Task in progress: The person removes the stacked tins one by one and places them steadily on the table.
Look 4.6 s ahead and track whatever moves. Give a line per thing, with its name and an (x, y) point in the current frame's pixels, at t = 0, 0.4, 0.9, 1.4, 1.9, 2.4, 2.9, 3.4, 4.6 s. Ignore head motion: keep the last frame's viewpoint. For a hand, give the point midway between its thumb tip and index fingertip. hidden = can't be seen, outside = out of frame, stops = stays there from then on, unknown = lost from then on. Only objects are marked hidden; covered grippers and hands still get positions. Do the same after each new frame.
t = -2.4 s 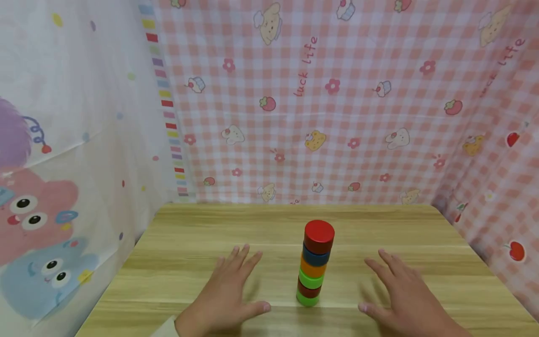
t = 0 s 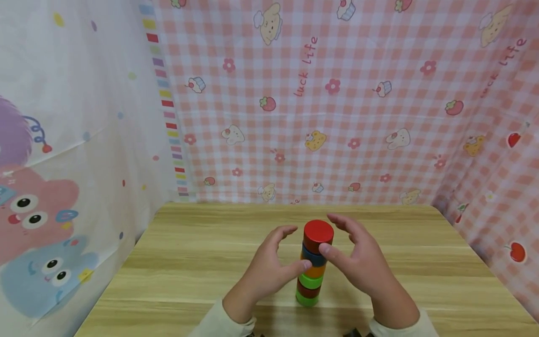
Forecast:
red round tin: (318, 235) (318, 235) (318, 235) (319, 236) (330, 227) (338, 220) (333, 224) (329, 235) (330, 242)
left hand: (302, 238) (314, 237) (316, 238) stops
right hand: (320, 225) (317, 223) (316, 228) (315, 229) (325, 222) (334, 216) (329, 220) (326, 229) (322, 239)

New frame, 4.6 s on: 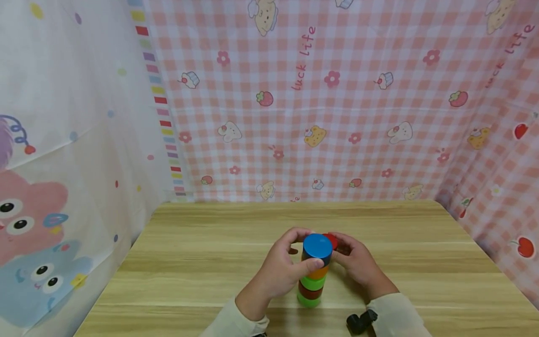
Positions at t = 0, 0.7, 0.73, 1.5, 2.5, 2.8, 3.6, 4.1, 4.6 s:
red round tin: (332, 242) (333, 245) (333, 245) (332, 247) (333, 249) stops
right hand: (323, 238) (321, 242) (321, 242) (320, 243) (320, 245) (322, 243) (327, 234) (330, 228) (336, 215)

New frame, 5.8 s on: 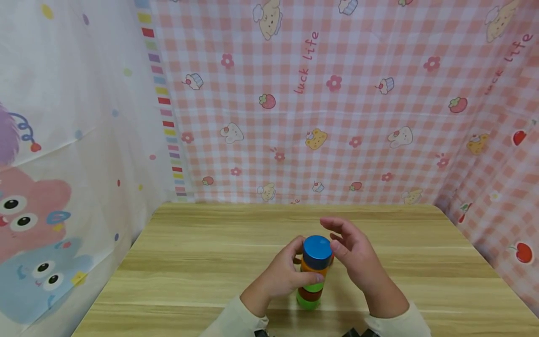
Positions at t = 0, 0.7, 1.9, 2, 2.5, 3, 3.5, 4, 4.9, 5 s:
blue round tin: (317, 252) (317, 252) (317, 251) (318, 251) (318, 251) (317, 252) (321, 249) (325, 245) (336, 238) (337, 238)
right hand: (322, 225) (312, 234) (308, 241) (308, 243) (307, 244) (307, 244) (310, 241) (314, 238) (324, 230) (324, 230)

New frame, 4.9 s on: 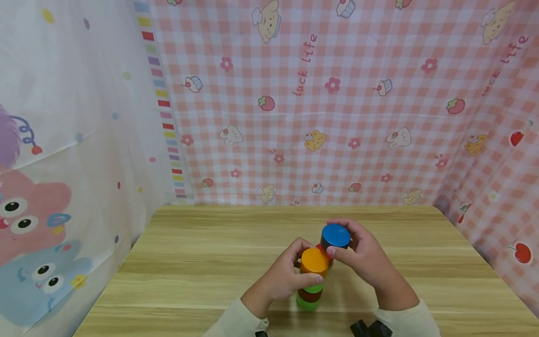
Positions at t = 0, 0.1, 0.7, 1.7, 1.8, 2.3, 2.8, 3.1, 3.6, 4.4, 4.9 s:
blue round tin: (335, 239) (336, 239) (341, 235) (354, 236) (356, 237) (359, 240) (362, 243) (362, 244) (361, 246) (355, 249) (352, 253)
right hand: (323, 231) (324, 231) (330, 228) (343, 228) (344, 228) (347, 232) (349, 235) (349, 236) (349, 238) (344, 241) (342, 245)

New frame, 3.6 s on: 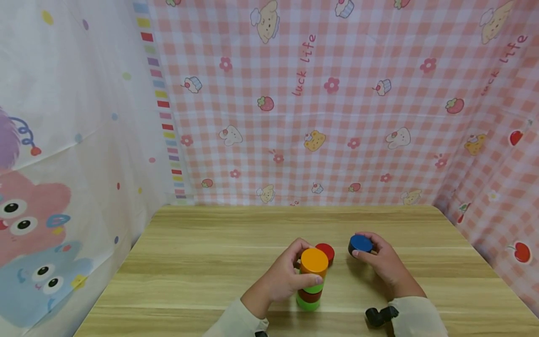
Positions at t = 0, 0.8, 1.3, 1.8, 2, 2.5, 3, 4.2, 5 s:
blue round tin: (360, 246) (354, 249) (351, 253) (351, 255) stops
right hand: (349, 238) (344, 241) (341, 244) (341, 248) (341, 248) (341, 245) (343, 231) (329, 224) (311, 246)

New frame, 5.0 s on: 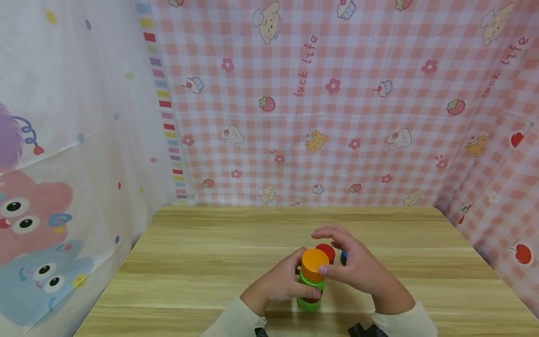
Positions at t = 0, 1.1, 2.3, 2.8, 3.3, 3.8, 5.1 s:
orange round tin: (315, 264) (315, 264) (326, 256) (334, 250) (346, 243) (355, 241) (366, 241)
right hand: (312, 247) (306, 258) (317, 248) (324, 243) (337, 236) (344, 233) (355, 232)

